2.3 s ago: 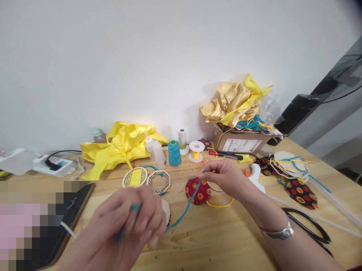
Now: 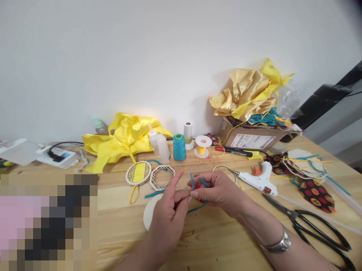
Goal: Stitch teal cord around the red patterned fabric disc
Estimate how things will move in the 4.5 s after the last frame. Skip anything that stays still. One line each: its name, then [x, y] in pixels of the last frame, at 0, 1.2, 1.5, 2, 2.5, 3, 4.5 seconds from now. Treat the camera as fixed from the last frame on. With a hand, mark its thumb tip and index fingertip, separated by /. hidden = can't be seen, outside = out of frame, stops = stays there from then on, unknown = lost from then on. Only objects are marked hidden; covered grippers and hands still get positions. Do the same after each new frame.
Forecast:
teal cord: [195, 209] [191, 206] [193, 206] [200, 192] [200, 191] [198, 192] [186, 191]
left hand: [190, 196]/[182, 171] [191, 190]/[194, 190] [192, 191]/[196, 195] [195, 196]/[198, 207] [196, 195]/[197, 208] [193, 195]/[192, 205] [181, 182]/[189, 187]
right hand: [188, 193]/[189, 189] [191, 182]/[195, 185] [198, 173]/[201, 180] [208, 160]/[204, 171] [213, 157]/[207, 166] [212, 164]/[213, 171] [204, 181]/[203, 187]

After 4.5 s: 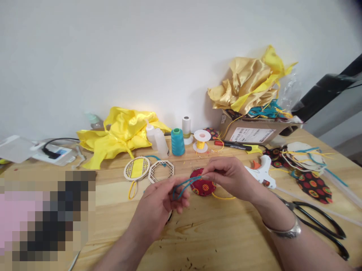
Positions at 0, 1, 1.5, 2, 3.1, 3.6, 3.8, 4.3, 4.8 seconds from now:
teal cord: [184, 186] [171, 177] [165, 177] [165, 177] [171, 183] [173, 183] [173, 183] [174, 184] [169, 180]
black scissors: [305, 215] [305, 215] [305, 215] [295, 211] [227, 217] [226, 214] [225, 212] [225, 212] [235, 223]
left hand: [178, 177]/[188, 181] [184, 184]/[187, 182] [176, 178]/[178, 177] [178, 178]/[179, 178] [187, 191]/[193, 193] [188, 191]/[194, 195] [189, 192]/[195, 194] [190, 193]/[196, 196] [183, 187]/[186, 185]
right hand: [202, 175]/[202, 182] [186, 185]/[183, 191] [208, 197]/[202, 198] [305, 216]/[296, 213] [218, 223]/[230, 208] [216, 219]/[233, 210] [219, 220]/[237, 212] [219, 219]/[238, 212] [239, 230]/[252, 226]

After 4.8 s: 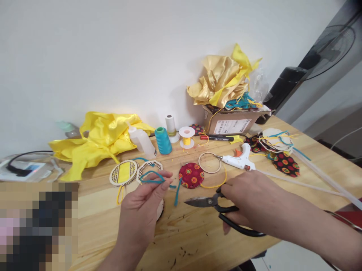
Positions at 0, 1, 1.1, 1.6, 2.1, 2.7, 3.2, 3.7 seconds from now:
teal cord: [154, 178] [131, 172] [130, 172] [141, 173] [172, 180] [183, 186] [178, 184] [182, 185]
black scissors: [218, 205] [273, 181] stops
short teal cord piece: [178, 193] [173, 199] [173, 198] [169, 175] [166, 156] stops
left hand: [169, 182]/[171, 179] [147, 172]/[149, 172] [146, 171]/[148, 172] [155, 174]/[159, 174] [186, 191]/[189, 209] [188, 197]/[190, 206] [185, 193]/[189, 201] [187, 196]/[189, 205]
right hand: [224, 212]/[234, 206] [177, 189]/[173, 187] [176, 187]/[174, 187] [175, 137]/[168, 138] [162, 194]/[173, 193] [184, 164]/[187, 171] [179, 172]/[187, 193] [179, 168]/[183, 174]

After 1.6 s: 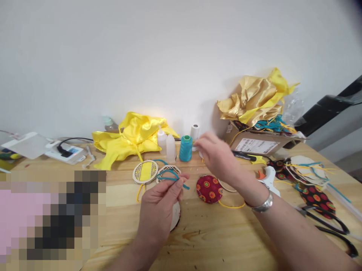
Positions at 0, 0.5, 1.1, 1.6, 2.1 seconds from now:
teal cord: [171, 176] [197, 190] [206, 199] [203, 196] [206, 198]
short teal cord piece: [192, 183] [190, 163] stops
left hand: [184, 180]/[187, 181] [210, 205]/[211, 225] [211, 212]/[211, 222] [210, 206]/[212, 216] [209, 209]/[210, 220]
right hand: [203, 147]/[196, 147] [192, 203]/[198, 204] [210, 176]/[212, 184] [207, 184]/[210, 206] [206, 179]/[208, 186]

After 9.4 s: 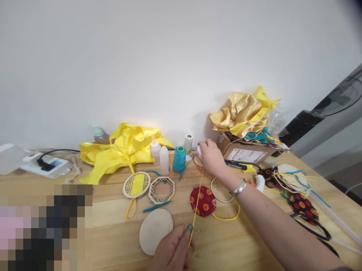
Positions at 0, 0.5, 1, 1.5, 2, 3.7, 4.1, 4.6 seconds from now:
teal cord: [190, 227] [181, 220] [181, 217] [175, 220] [182, 225] hidden hidden [186, 229]
yellow cord: [196, 207] [188, 209] [198, 220] [214, 221] [201, 175] hidden [190, 213] [216, 218]
left hand: [193, 223]/[192, 246] [186, 215]/[186, 235] [189, 216]/[190, 229] [175, 222]/[183, 213] [185, 226]/[195, 227] unknown
right hand: [195, 151]/[198, 147] [192, 190]/[202, 206] [213, 194]/[206, 205] [212, 239]/[204, 237] [216, 133]/[211, 129] [210, 152]/[195, 146] [208, 247]/[197, 261] [251, 221]/[249, 232]

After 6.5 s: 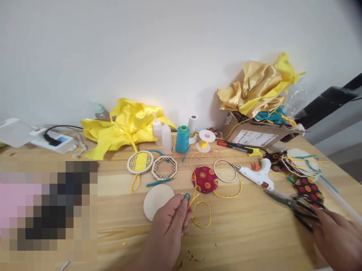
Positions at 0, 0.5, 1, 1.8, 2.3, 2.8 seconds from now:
teal cord: [187, 198] [177, 191] [176, 189] [173, 187] [180, 193] [187, 197]
black scissors: [297, 206] [295, 211] [292, 221] [237, 205] [226, 192] [209, 207]
yellow cord: [199, 207] [196, 205] [198, 203] [196, 204] [194, 199] [194, 197]
left hand: [192, 197]/[192, 216] [183, 190]/[184, 205] [182, 189]/[183, 201] [180, 186]/[179, 197] [185, 190]/[184, 207] [193, 197]/[194, 214]

